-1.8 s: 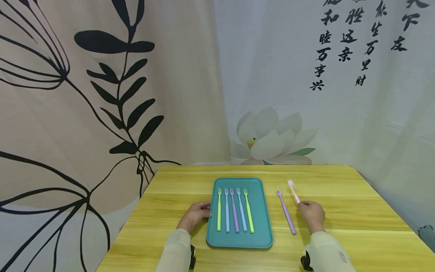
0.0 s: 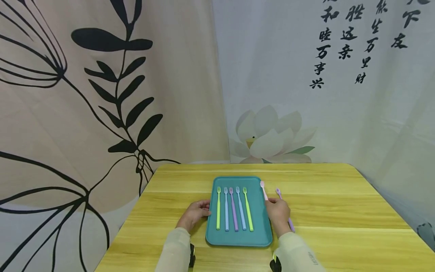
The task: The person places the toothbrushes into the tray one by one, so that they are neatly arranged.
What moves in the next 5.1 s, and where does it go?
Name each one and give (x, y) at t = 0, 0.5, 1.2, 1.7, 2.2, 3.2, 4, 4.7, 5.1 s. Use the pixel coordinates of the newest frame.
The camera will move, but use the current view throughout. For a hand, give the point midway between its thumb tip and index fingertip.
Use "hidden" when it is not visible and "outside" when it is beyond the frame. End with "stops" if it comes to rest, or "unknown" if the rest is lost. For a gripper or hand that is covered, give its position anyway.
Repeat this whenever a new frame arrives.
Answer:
pink toothbrush: (266, 199) (260, 200) (254, 202) (253, 204) (253, 205) stops
right hand: (264, 200) (258, 202) (250, 204) (250, 207) (249, 209) (251, 208) (256, 201) (271, 196) (279, 200)

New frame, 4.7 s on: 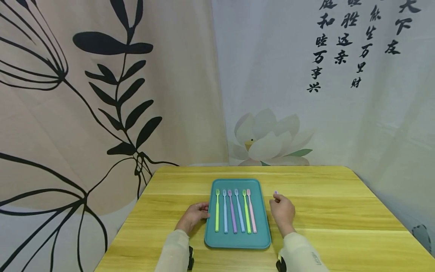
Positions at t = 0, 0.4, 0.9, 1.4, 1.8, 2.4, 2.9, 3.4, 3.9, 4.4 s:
purple toothbrush: (276, 193) (276, 193) (283, 207) (285, 208) (286, 209) (286, 207) (285, 205) (278, 204) (271, 203) (265, 203)
right hand: (269, 198) (277, 202) (281, 208) (280, 210) (280, 211) (281, 210) (280, 208) (273, 205) (265, 204) (259, 204)

